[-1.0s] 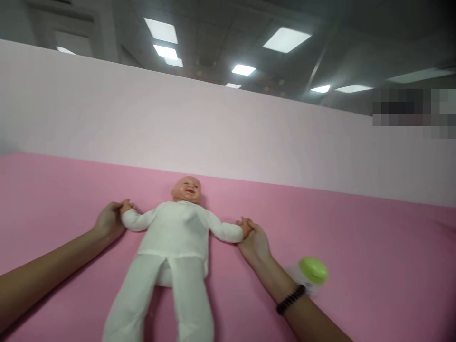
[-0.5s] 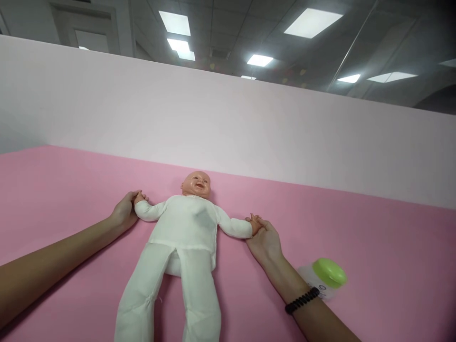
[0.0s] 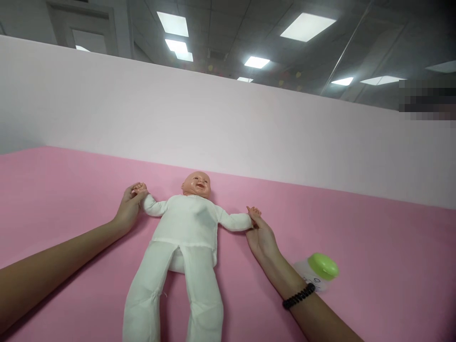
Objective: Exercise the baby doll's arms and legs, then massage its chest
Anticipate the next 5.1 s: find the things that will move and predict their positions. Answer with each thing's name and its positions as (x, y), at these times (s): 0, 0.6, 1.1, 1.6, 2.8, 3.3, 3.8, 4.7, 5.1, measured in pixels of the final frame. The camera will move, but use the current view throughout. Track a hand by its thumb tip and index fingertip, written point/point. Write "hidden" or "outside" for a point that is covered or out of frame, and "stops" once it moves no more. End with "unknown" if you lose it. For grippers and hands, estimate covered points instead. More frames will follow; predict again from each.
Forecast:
right hand: (250, 211)/(249, 207) (227, 194)/(229, 193) (245, 244)/(235, 239) (226, 195)/(225, 193) (225, 191)/(222, 191) (235, 271)/(225, 273) (219, 200)/(220, 199) (226, 263)/(215, 251) (245, 215)/(246, 210)

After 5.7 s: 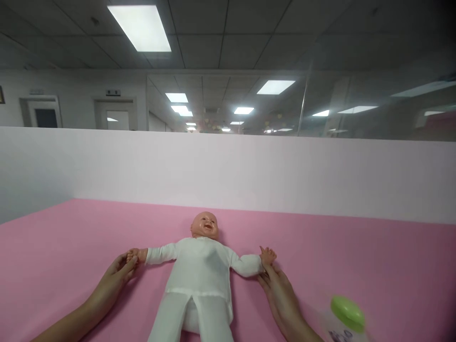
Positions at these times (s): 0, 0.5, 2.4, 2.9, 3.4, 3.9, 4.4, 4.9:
left hand: (139, 254)/(139, 250) (138, 254)/(140, 253) outside outside (185, 330)/(180, 291) outside (204, 304)/(196, 286) (179, 333)/(170, 314)
right hand: (263, 257)/(260, 253) (263, 257)/(260, 253) (262, 259)/(260, 253) (257, 259)/(255, 250) (233, 269)/(237, 252) (262, 253)/(265, 248) (230, 283)/(226, 266) (250, 262)/(257, 250)

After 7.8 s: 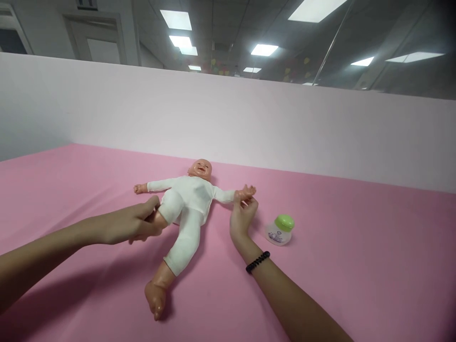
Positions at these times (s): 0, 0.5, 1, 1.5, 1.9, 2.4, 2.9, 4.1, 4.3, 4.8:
left hand: (162, 229)/(155, 221) (166, 251)/(164, 239) (152, 192)/(146, 192) (161, 193)/(158, 189) (161, 175)/(155, 174) (190, 184)/(193, 177) (174, 174)/(170, 169) (172, 173)/(171, 170) (186, 187)/(188, 177) (178, 178)/(176, 171)
right hand: (237, 195)/(244, 194) (244, 198)/(250, 194) (202, 237)/(219, 215) (169, 294)/(172, 248) (145, 320)/(174, 247) (199, 230)/(191, 215) unknown

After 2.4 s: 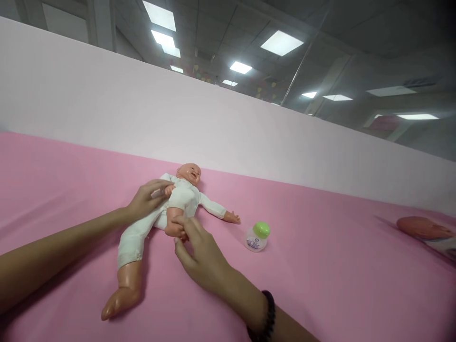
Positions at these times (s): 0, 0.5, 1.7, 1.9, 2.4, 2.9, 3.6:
left hand: (168, 191)/(171, 183) (150, 179)/(144, 173) (147, 178)/(146, 174) (163, 194)/(166, 183) (154, 183)/(152, 175) (150, 179)/(146, 173) (151, 180)/(148, 175)

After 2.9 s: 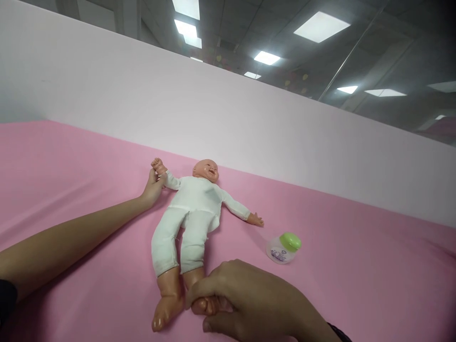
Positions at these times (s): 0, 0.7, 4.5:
baby doll in white suit: (195, 203) (195, 203) (200, 217)
left hand: (169, 173)/(165, 167) (170, 174)/(167, 168) (198, 207)/(208, 204)
right hand: (210, 326)/(192, 318) (212, 312)/(194, 303) (208, 177)/(227, 178)

